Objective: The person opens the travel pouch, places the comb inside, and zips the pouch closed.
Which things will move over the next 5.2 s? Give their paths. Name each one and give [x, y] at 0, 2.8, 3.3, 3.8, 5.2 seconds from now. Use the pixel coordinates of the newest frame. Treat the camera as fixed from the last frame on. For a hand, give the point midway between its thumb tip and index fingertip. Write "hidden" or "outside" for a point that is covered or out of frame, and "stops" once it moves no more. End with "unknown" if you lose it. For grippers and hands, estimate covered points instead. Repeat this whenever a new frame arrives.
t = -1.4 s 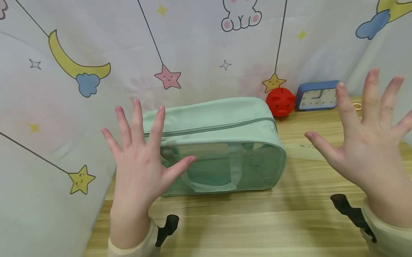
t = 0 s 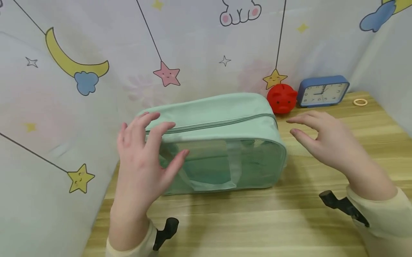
left hand: [176, 137] [132, 144] [132, 141] stops

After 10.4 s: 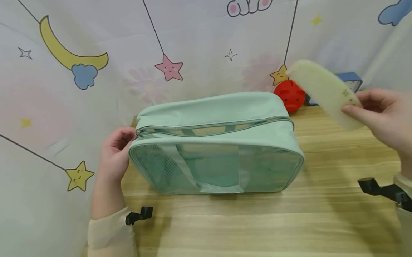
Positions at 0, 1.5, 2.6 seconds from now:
mint green travel pouch: [216, 145] [225, 146] hidden
pale yellow comb: [326, 94] [242, 130] [231, 169]
right hand: [332, 106] [248, 129] unknown

